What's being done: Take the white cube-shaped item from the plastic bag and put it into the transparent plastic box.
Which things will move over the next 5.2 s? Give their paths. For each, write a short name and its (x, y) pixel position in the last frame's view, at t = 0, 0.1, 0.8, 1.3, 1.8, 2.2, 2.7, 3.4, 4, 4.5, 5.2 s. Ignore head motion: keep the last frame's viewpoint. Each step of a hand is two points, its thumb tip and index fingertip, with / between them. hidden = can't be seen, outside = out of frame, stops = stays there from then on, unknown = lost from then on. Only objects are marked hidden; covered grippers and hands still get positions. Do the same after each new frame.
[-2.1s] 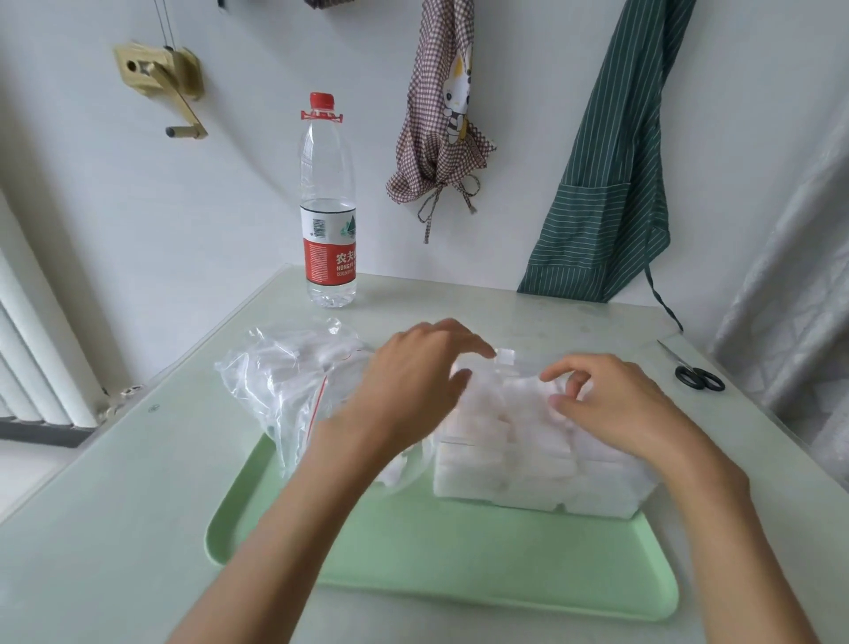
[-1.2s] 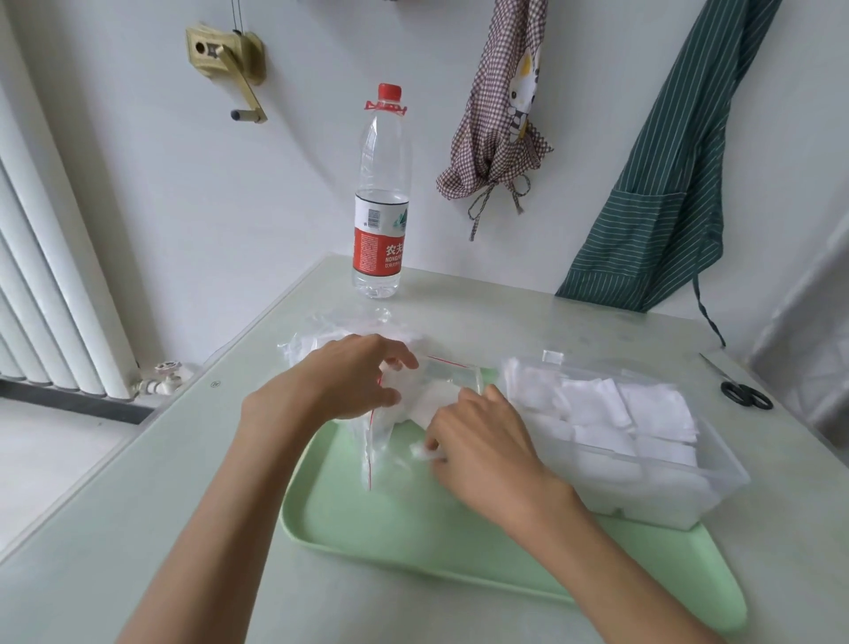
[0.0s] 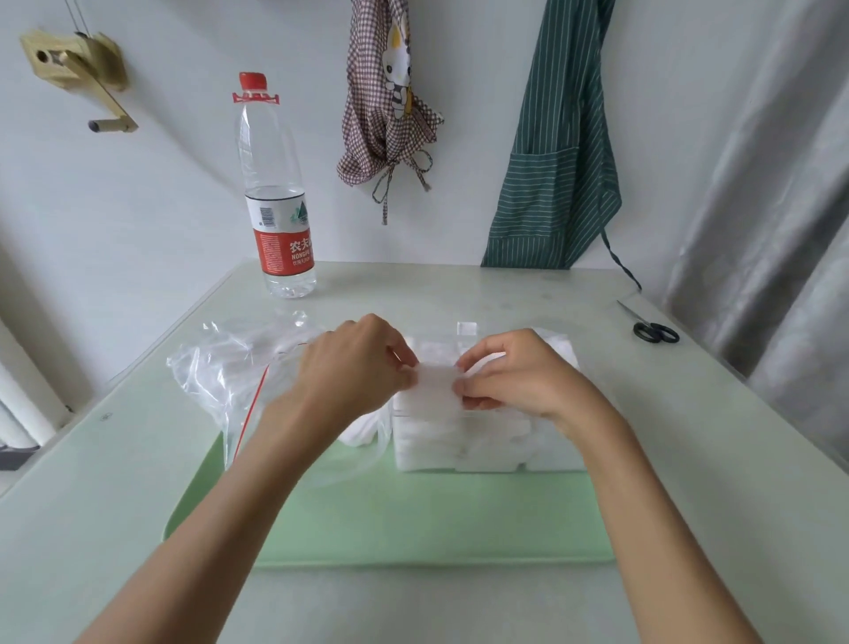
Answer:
clear zip bag with red seal line: (259, 392) (259, 392) (259, 392) (283, 414) (266, 421) (277, 383) stops
thick white cotton pad stack: hidden hidden (338, 400) (325, 400) (309, 404) (337, 333) (393, 304) (402, 312) (522, 348) (545, 330) (548, 323)
thin white cotton pad stack: hidden hidden hidden hidden hidden hidden hidden (371, 317) (428, 354) (435, 374) (433, 387)
left hand: (417, 366)/(421, 359) (416, 370)/(422, 350) (354, 347)/(365, 338) (291, 380)/(310, 340) (289, 381)/(306, 336) (274, 281)/(286, 288) (372, 320)/(387, 299) (383, 318)/(395, 309) (423, 331)/(441, 338) (446, 329)/(458, 330) (441, 377)/(455, 358)
right hand: (454, 390)/(456, 376) (446, 402)/(463, 381) (438, 366)/(432, 358) (319, 420)/(338, 400) (316, 386)/(314, 396) (366, 331)/(359, 338) (400, 292)/(391, 286) (390, 306)/(387, 302) (515, 341)/(503, 351) (542, 320)/(538, 336) (541, 311)/(551, 326)

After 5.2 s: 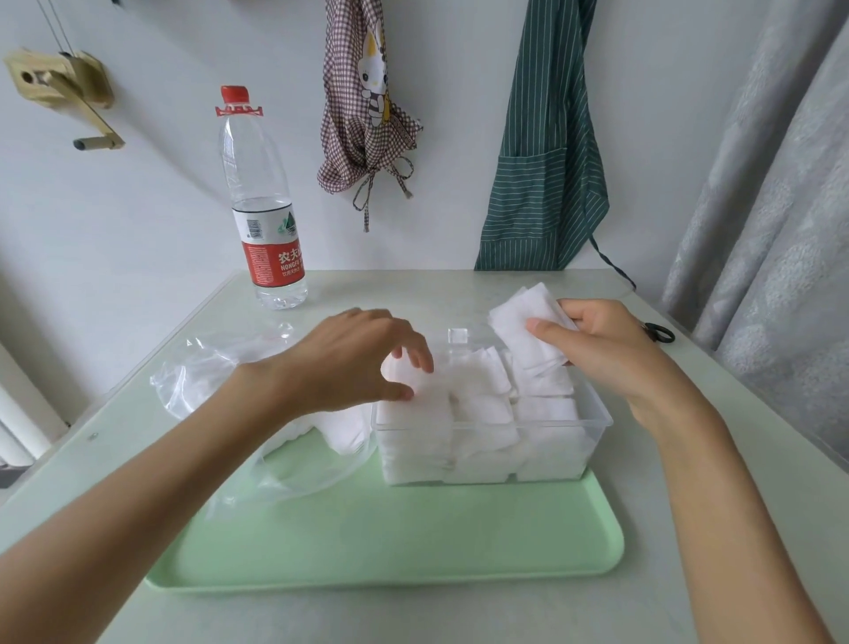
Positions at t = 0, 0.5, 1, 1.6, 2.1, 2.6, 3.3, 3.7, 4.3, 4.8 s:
clear zip bag with red seal line: (285, 432) (285, 432) (285, 432) (285, 432) (285, 432) (285, 432) (285, 432) (271, 424) (274, 431) (233, 405)
thick white cotton pad stack: (533, 329) (525, 338) (535, 342) (500, 374) (489, 387) (485, 390) hidden hidden hidden hidden
white square cotton pad stack: (344, 428) (344, 428) (344, 428) (344, 428) (344, 428) (344, 428) (344, 428) (324, 418) (307, 393) (396, 328)
left hand: (425, 388)/(440, 368) (446, 376)/(457, 367) (469, 380)/(484, 359) (491, 353)/(486, 345) (469, 401)/(462, 388) (476, 406)/(478, 406) (284, 409)/(306, 381) (283, 418)/(304, 378) (283, 410)/(300, 371) (386, 316)/(382, 282)
right hand: (525, 318)/(538, 332) (518, 327)/(537, 340) (531, 331)/(538, 345) (495, 371)/(487, 370) (508, 410)/(526, 390) (494, 417)/(495, 405) (362, 378)/(350, 379) (331, 420)/(332, 421) (316, 399)/(337, 412) (415, 340)/(399, 325)

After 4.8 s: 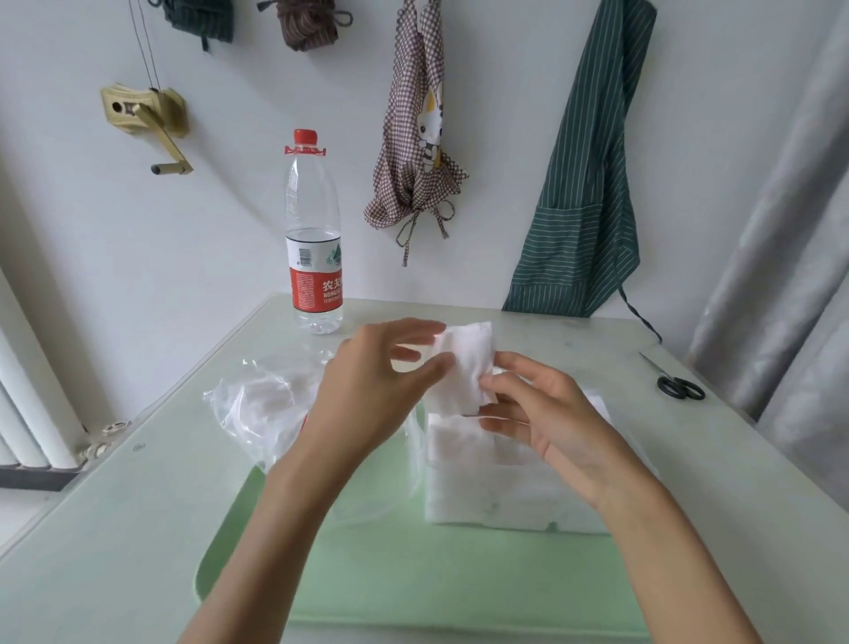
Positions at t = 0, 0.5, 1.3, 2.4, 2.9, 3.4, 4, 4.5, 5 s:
clear zip bag with red seal line: (289, 418) (289, 418) (289, 418) (289, 418) (289, 418) (316, 435) (310, 428) (302, 433) (322, 434)
white square cotton pad stack: (460, 368) (497, 369) (530, 444) (528, 444) hidden hidden hidden hidden hidden
white square cotton pad stack: hidden hidden hidden hidden hidden hidden (342, 442) (327, 451) (390, 413)
left hand: (456, 357)/(451, 324) (479, 367)/(467, 369) (513, 397)/(511, 405) (524, 444)/(522, 433) (366, 400)/(342, 359) (290, 395)/(284, 401) (293, 407)/(306, 407) (278, 400)/(290, 379) (316, 391)/(316, 362)
right hand: (478, 381)/(463, 365) (501, 364)/(490, 367) (544, 456)/(564, 433) (533, 466)/(526, 445) (512, 397)/(503, 392) (409, 416)/(394, 409) (332, 428)/(359, 421) (325, 438)/(330, 426) (397, 416)/(397, 377)

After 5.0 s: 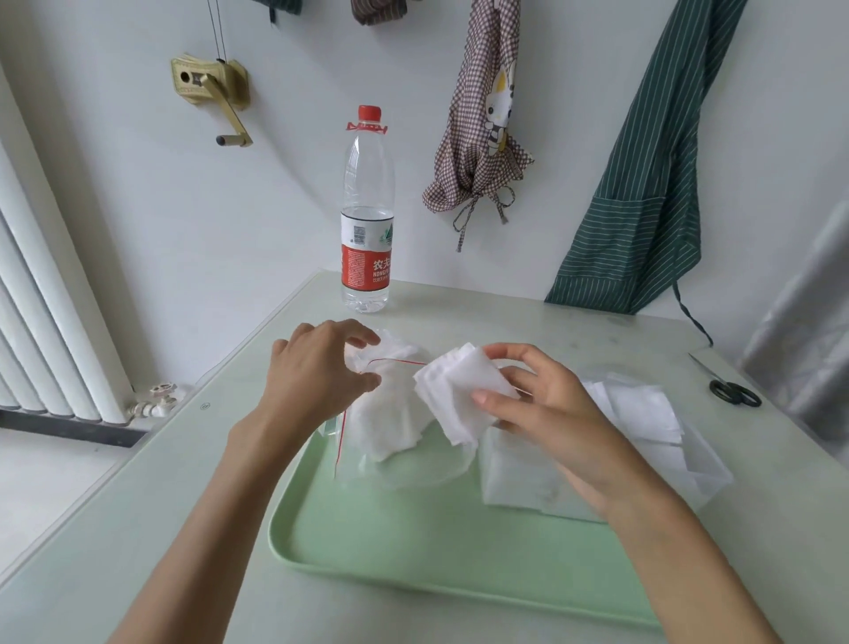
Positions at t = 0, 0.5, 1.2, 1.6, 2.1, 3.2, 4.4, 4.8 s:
clear zip bag with red seal line: (387, 414) (387, 414) (387, 414) (387, 414) (387, 414) (381, 403) (349, 397) (349, 397)
white square cotton pad stack: (462, 392) (597, 377) (661, 435) (671, 447) (663, 453) hidden hidden hidden
white square cotton pad stack: hidden hidden hidden hidden hidden hidden (551, 406) (658, 386)
left hand: (380, 366)/(379, 338) (597, 365)/(580, 366) (646, 419)/(622, 404) (651, 445)/(647, 438) (673, 486)/(654, 447) (365, 390)/(347, 401) (561, 363)/(536, 392) (647, 378)/(636, 383)
right hand: (469, 395)/(470, 357) (616, 376)/(625, 347) (683, 431)/(708, 432) (685, 451)/(678, 432) (663, 464)/(666, 458) (416, 394)/(406, 390) (539, 418)/(541, 396) (685, 385)/(709, 370)

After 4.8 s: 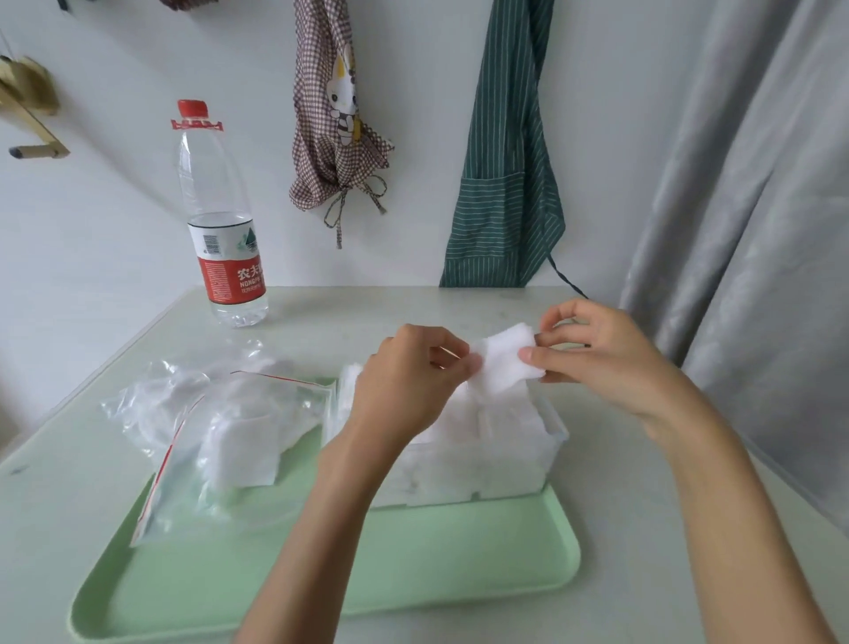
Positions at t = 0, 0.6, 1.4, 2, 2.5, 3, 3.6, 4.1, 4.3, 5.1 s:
clear zip bag with red seal line: (223, 432) (223, 432) (223, 432) (261, 428) (257, 434) (239, 440) stops
white square cotton pad stack: (504, 359) (509, 400) (509, 386) (509, 386) (509, 386) (509, 386) (509, 386) hidden hidden hidden
white square cotton pad stack: (243, 454) (243, 454) (243, 454) (243, 454) (264, 459) (265, 460) (263, 407) (333, 375) (355, 363) (521, 407)
left hand: (484, 354)/(474, 361) (506, 413)/(494, 404) (335, 387)/(318, 356) (224, 399)/(240, 426) (240, 411)/(228, 412) (262, 472)/(297, 421) (273, 461)/(291, 391) (320, 355)/(332, 364) (339, 339)/(359, 349) (519, 387)/(519, 380)
right hand: (518, 355)/(536, 336) (533, 427)/(520, 411) (481, 386)/(478, 373) (271, 433)/(256, 407) (276, 450)/(259, 430) (305, 439)/(286, 419) (278, 412)/(290, 398) (346, 373)/(351, 346) (366, 358)/(367, 330) (534, 402)/(519, 381)

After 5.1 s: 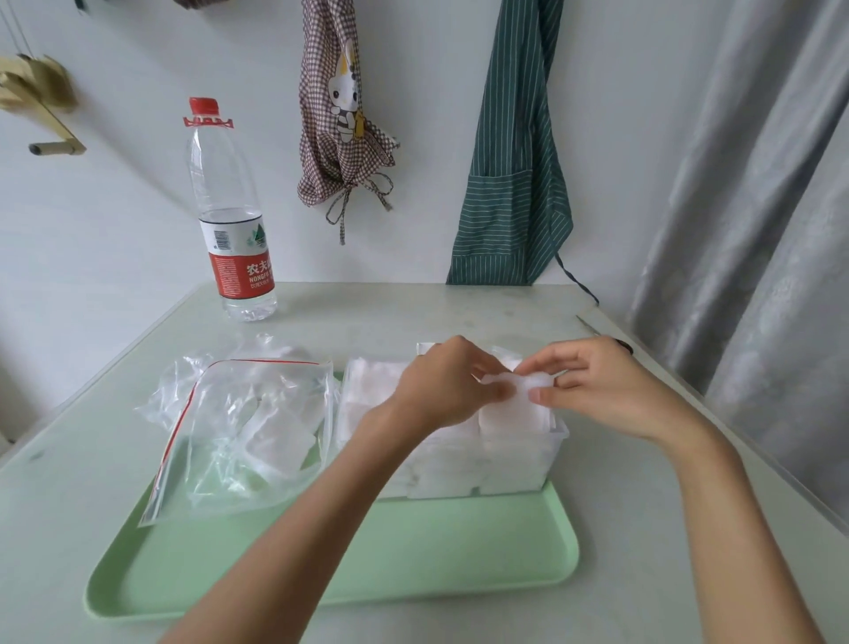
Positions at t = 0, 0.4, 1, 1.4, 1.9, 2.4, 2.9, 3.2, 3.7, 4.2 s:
clear zip bag with red seal line: (245, 425) (245, 425) (245, 425) (245, 425) (245, 425) (239, 428) (241, 431) (230, 429) (220, 404) (220, 404)
white square cotton pad stack: (515, 404) (519, 415) (509, 425) (507, 424) (499, 422) (490, 420) (490, 420) (490, 420) hidden hidden
white square cotton pad stack: (281, 441) (281, 441) (281, 441) (281, 441) (281, 441) (278, 455) (269, 464) (284, 431) (345, 383) (407, 329)
left hand: (514, 384)/(515, 377) (498, 392)/(496, 407) (502, 425)/(506, 411) (504, 437)/(504, 421) (225, 398)/(198, 365) (223, 402)/(218, 409) (224, 401)/(215, 381) (219, 377)/(198, 350) (319, 386)/(318, 371) (396, 318)/(372, 324)
right hand: (528, 399)/(514, 378) (527, 399)/(507, 390) (508, 432)/(504, 419) (515, 432)/(509, 424) (352, 391)/(339, 383) (300, 480)/(273, 461) (303, 474)/(276, 478) (296, 441)/(234, 399) (314, 400)/(330, 341) (415, 321)/(436, 285)

